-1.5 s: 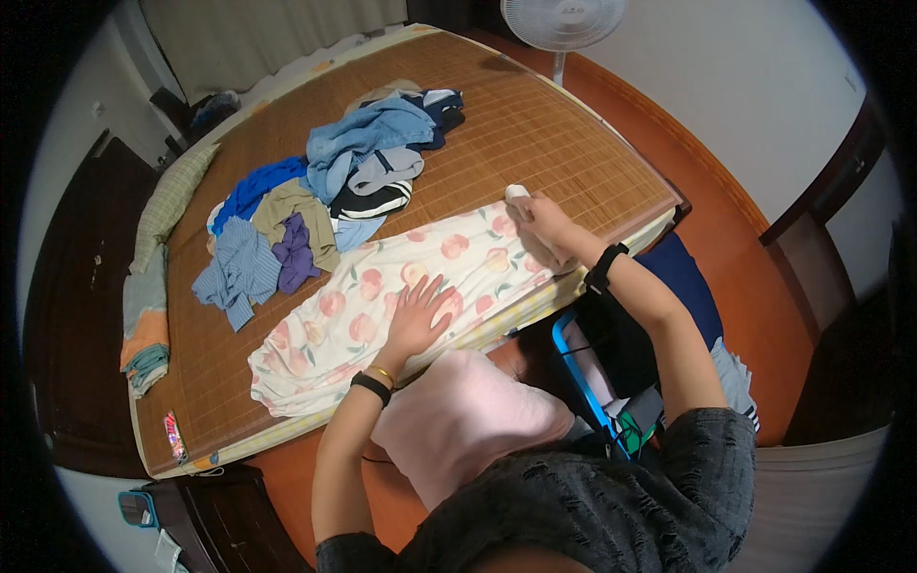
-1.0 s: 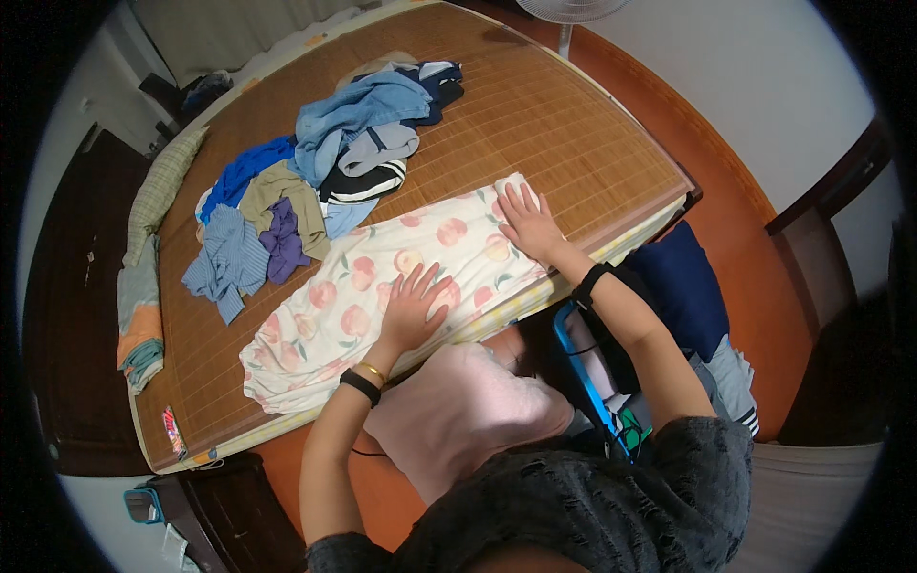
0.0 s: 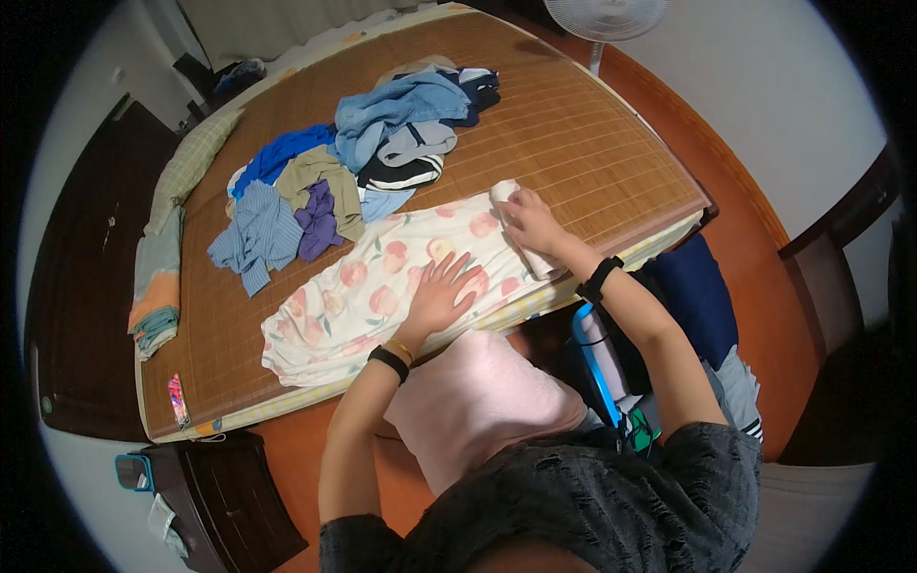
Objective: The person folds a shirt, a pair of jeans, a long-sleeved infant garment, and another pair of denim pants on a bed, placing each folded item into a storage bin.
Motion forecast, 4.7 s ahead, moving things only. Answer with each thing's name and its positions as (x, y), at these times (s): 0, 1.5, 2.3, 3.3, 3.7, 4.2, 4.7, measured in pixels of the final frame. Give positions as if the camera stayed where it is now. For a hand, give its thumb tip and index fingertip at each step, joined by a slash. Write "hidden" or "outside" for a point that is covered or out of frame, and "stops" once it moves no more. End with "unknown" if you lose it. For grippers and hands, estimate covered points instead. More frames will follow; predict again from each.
white peach-print garment: (401, 279) (382, 288) (478, 242) (466, 250) (461, 253) stops
left hand: (472, 295)/(476, 268) (470, 291)/(463, 267) (438, 283)/(438, 259) unknown
right hand: (507, 234)/(496, 204) (460, 254)/(456, 222) (556, 212)/(545, 190) (524, 206)/(531, 196) (509, 234)/(510, 202) (521, 215)/(529, 189) (491, 215)/(486, 179)

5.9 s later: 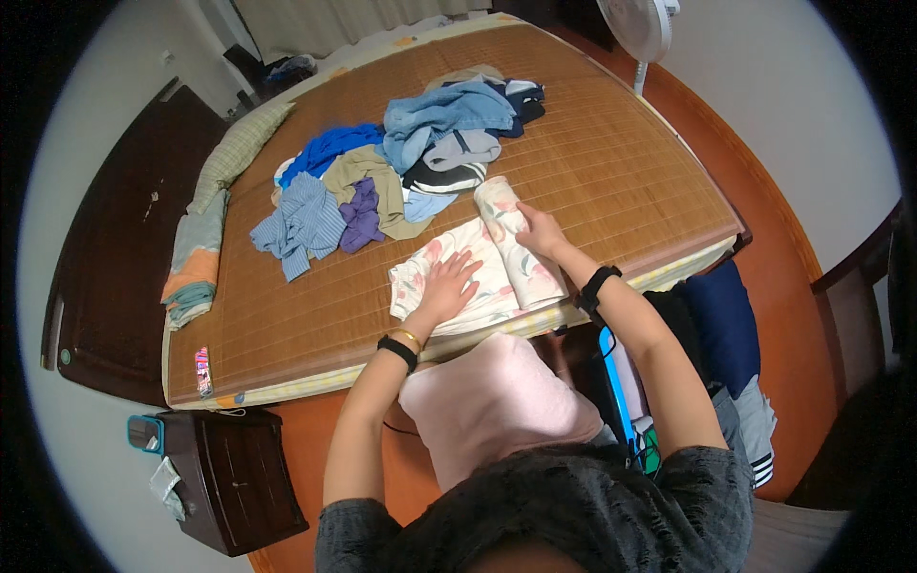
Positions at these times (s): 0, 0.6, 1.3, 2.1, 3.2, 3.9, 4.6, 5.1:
white peach-print garment: (487, 261) (489, 257) (481, 260) (485, 267) (652, 336) (755, 433) (760, 422) (760, 422)
left hand: (475, 288)/(479, 267) (478, 295)/(481, 270) (480, 296)/(484, 272) (448, 287)/(440, 288) (432, 292)/(437, 293) (426, 292)/(430, 291) (466, 285)/(455, 258) (469, 297)/(445, 247)
right hand: (518, 233)/(518, 200) (491, 249)/(490, 218) (491, 257)/(502, 216) (477, 279)/(470, 240) (603, 330)/(604, 294) (735, 439)/(753, 409) (636, 365)/(637, 324) (453, 211)/(439, 193)

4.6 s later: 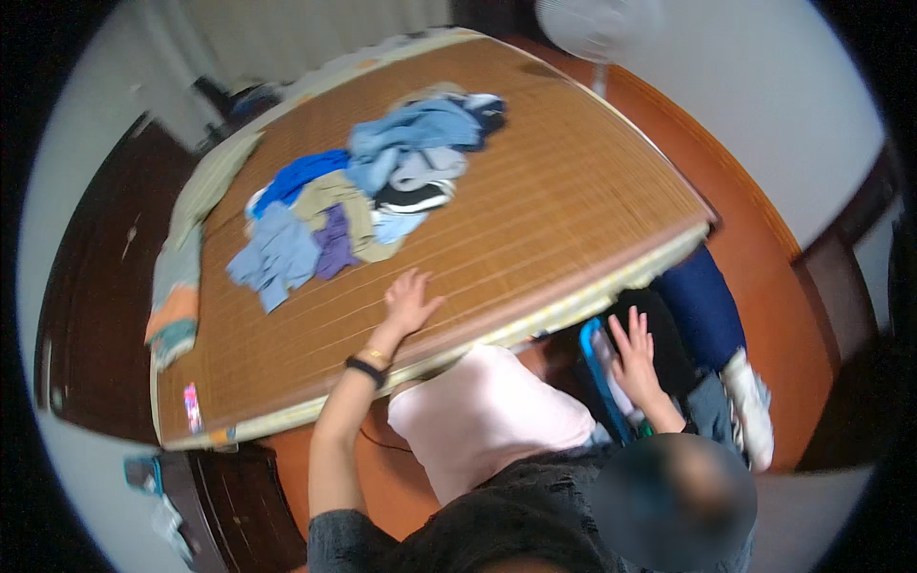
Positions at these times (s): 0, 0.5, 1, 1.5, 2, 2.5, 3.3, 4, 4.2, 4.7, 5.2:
light blue jeans: (404, 136) (404, 136) (392, 142) (425, 163) (473, 238) (482, 243) (504, 238) (422, 284) (428, 283) (458, 276) (445, 282)
left hand: (439, 303)/(425, 277) (443, 314)/(414, 267) (457, 319)/(427, 272) (450, 313)/(421, 267) (424, 291)/(393, 252) (400, 182)/(402, 168) (464, 228)/(448, 219) (318, 327)/(302, 314) (372, 319)/(348, 301) (368, 308)/(347, 289) (339, 325)/(324, 309)
right hand: (618, 359)/(613, 320) (417, 231)/(402, 214) (372, 205)/(371, 202) (484, 195)/(488, 208) (516, 296)/(520, 261) (531, 262)/(535, 243) (542, 262)/(537, 251) (509, 290)/(504, 273) (505, 254)/(505, 236) (586, 275)/(577, 268) (542, 242)/(539, 224)

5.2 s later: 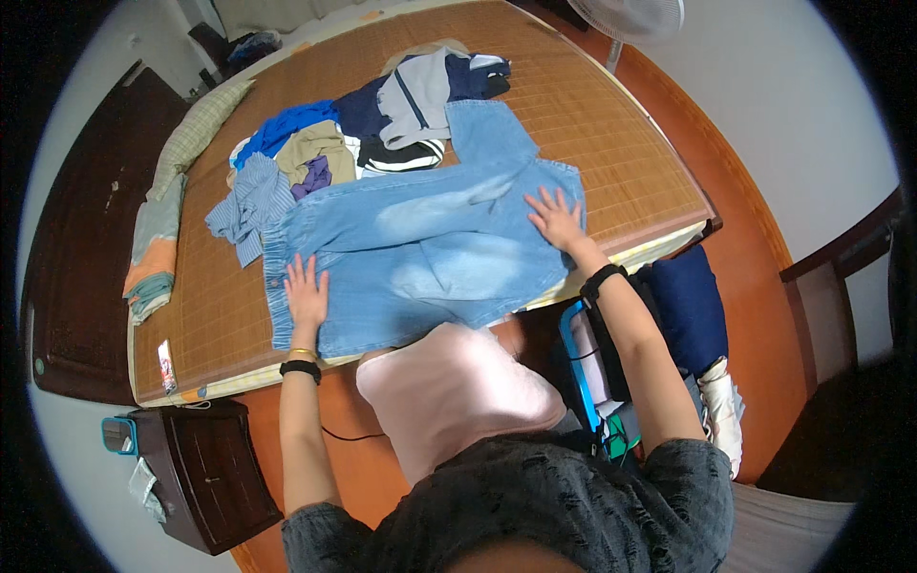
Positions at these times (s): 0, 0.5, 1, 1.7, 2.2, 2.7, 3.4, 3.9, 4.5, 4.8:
light blue jeans: (430, 241) (415, 245) (403, 252) (410, 259) (413, 251) (402, 255) (409, 280) stops
left hand: (317, 276)/(302, 259) (294, 290)/(279, 274) (361, 347)/(351, 332) (338, 358)/(330, 347) (315, 293)/(298, 275) (319, 295)/(303, 277) (298, 271)/(297, 256) (283, 239)/(282, 222) (281, 362)/(271, 350) (286, 375)/(281, 367)
right hand: (536, 211)/(535, 191) (632, 231)/(650, 220) (549, 280)/(537, 264) (554, 268)/(550, 258) (566, 215)/(565, 194) (491, 166)/(483, 152) (560, 257)/(551, 248) (447, 304)/(432, 297) (379, 295)/(367, 279) (418, 271)/(412, 247)

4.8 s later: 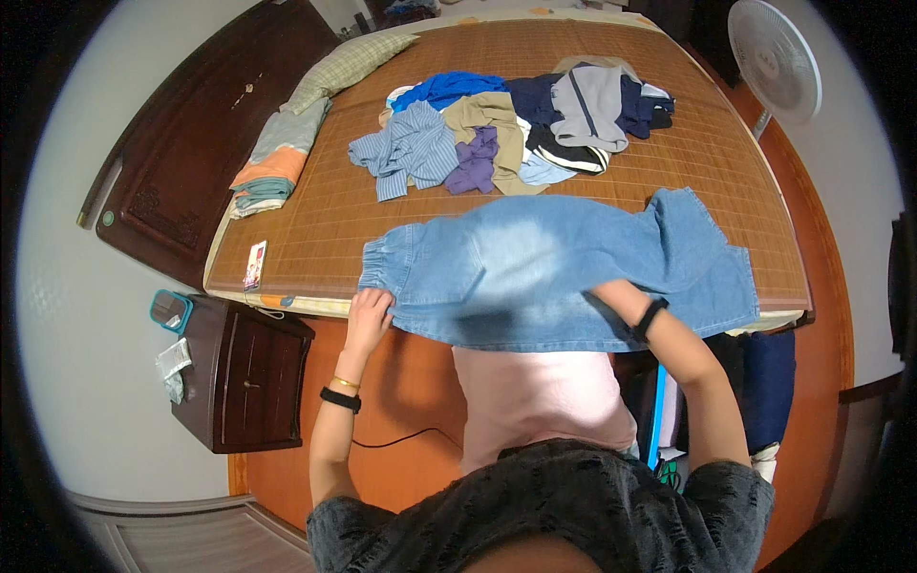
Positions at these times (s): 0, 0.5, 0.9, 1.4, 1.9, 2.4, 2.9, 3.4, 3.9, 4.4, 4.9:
light blue jeans: (545, 272) (552, 281) (559, 282) (588, 284) (590, 282) (591, 276) (553, 286) (556, 269) (566, 255) stops
left hand: (386, 315)/(386, 306) (367, 293)/(375, 284) (362, 304)/(368, 297) (499, 267)/(507, 252) (511, 262)/(514, 234) (509, 266)/(511, 236) (445, 238)/(434, 217) (424, 218)/(420, 204) (455, 224)/(456, 197) (555, 264)/(562, 240) (553, 264)/(560, 240)
right hand: (558, 266)/(559, 243) (663, 277)/(657, 285) (654, 333)/(647, 339) (709, 262)/(704, 264) (746, 297)/(743, 294) (738, 247)/(742, 245) (736, 262)/(745, 262) (729, 241)/(737, 245) (719, 252)/(729, 253) (726, 271)/(735, 267) (706, 257)/(709, 236)

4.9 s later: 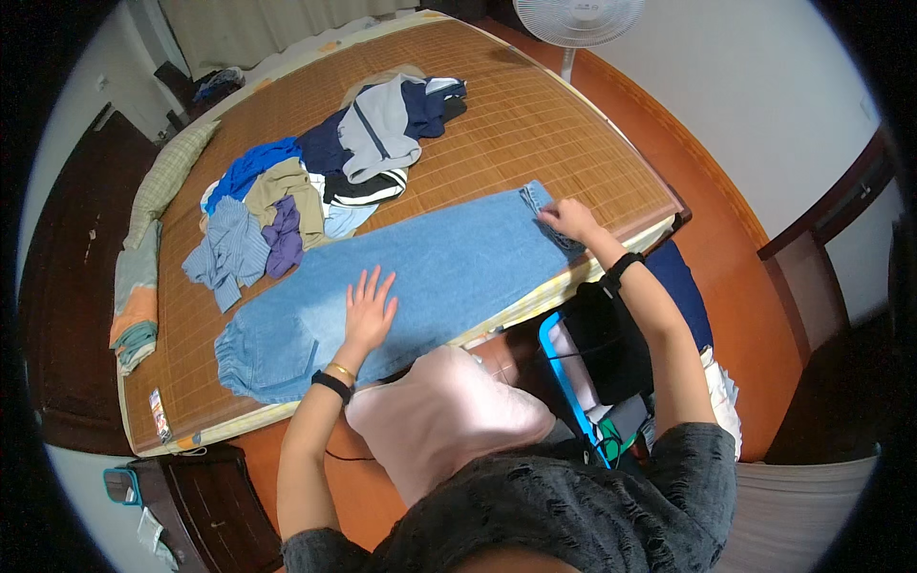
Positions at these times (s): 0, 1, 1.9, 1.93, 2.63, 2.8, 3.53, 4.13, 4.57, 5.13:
light blue jeans: (405, 291) (391, 297) (380, 300) (380, 299) (362, 310) (357, 312) (352, 308) (344, 313) (392, 288) (404, 279)
left hand: (392, 303)/(389, 277) (392, 304)/(389, 277) (393, 305)/(391, 278) (394, 305)/(391, 278) (396, 300)/(393, 274) (396, 304)/(393, 277) (396, 300)/(392, 274) (399, 301)/(397, 274) (464, 274)/(455, 248) (384, 297)/(371, 268)
right hand: (543, 220)/(539, 197) (518, 218)/(516, 199) (514, 224)/(511, 206) (516, 223)/(513, 205) (464, 252)/(465, 217) (459, 255)/(462, 225) (453, 240)/(448, 207) (426, 276)/(417, 252) (488, 247)/(473, 224) (505, 214)/(524, 192)

